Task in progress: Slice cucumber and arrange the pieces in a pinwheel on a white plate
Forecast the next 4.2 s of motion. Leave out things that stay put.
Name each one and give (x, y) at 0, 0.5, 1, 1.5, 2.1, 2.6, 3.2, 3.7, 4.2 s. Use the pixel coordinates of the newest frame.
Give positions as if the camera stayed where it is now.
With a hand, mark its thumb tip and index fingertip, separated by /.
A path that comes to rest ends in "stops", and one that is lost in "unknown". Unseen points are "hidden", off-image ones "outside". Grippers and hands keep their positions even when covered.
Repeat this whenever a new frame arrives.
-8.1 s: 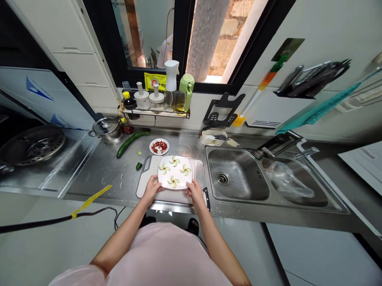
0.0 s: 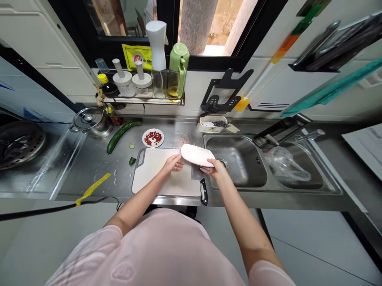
empty white square plate: (198, 155) (184, 144) (179, 139) stops
left hand: (182, 155)/(183, 157) (172, 148)/(171, 149) (169, 144)/(167, 145) (169, 145)/(167, 145) (169, 148)/(165, 141) (169, 149)/(166, 142) (169, 148)/(165, 142) (144, 160)/(143, 156) (136, 162)/(132, 158)
right hand: (207, 161)/(205, 158) (192, 147)/(191, 146) (187, 142)/(188, 141) (186, 142)/(188, 141) (186, 145)/(189, 142) (185, 146)/(191, 144) (186, 145)/(192, 142) (199, 173)/(202, 170) (200, 181)/(205, 176)

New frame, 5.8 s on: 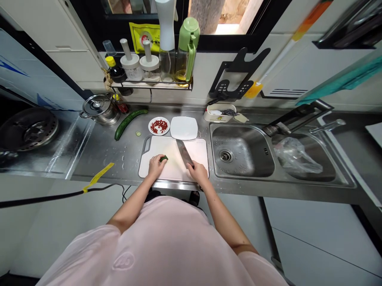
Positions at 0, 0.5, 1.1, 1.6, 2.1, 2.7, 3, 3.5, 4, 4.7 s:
cleaver with black handle: (186, 156) (173, 158) (170, 157) (167, 157) (167, 158) (168, 159) (166, 157) (163, 155) (163, 154) (165, 157)
right hand: (188, 164)/(190, 166) (179, 167)/(181, 167) (177, 166)/(178, 166) (175, 167)/(176, 167) (176, 169)/(176, 168) (177, 170)/(176, 170) (174, 168)/(173, 168) (172, 164)/(171, 165) (172, 164)/(170, 165) (173, 167)/(172, 167)

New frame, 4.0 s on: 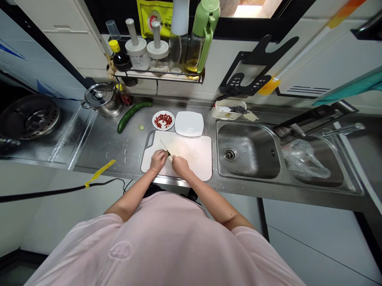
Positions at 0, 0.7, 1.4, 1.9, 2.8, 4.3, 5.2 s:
cleaver with black handle: (167, 150) (170, 153) (170, 153) (168, 151) (172, 156) stops
right hand: (175, 161)/(174, 161) (177, 163)/(175, 164) (176, 164)/(175, 163) (175, 162)/(173, 162) (179, 168)/(178, 168) stops

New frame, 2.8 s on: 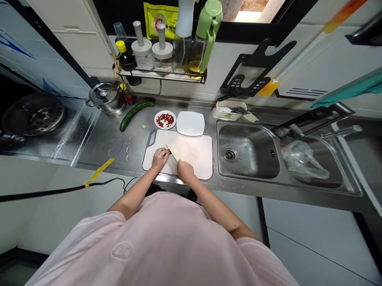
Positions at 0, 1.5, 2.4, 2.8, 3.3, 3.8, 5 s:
cleaver with black handle: (173, 155) (174, 156) (172, 155) (176, 159) (182, 157) (183, 155) (188, 156)
thin round cucumber slice: hidden hidden hidden hidden (180, 152) (182, 150) (173, 142)
left hand: (168, 154)/(169, 153) (168, 153)/(169, 153) (168, 153)/(169, 153) (168, 154)/(169, 152) (167, 153)/(168, 153) (164, 148)/(164, 144) (171, 141)/(171, 140)
right hand: (180, 166)/(179, 166) (181, 167)/(180, 167) (180, 165)/(178, 164) (184, 170)/(182, 170) (190, 165)/(190, 158) (192, 164)/(193, 155) (197, 164)/(198, 155)

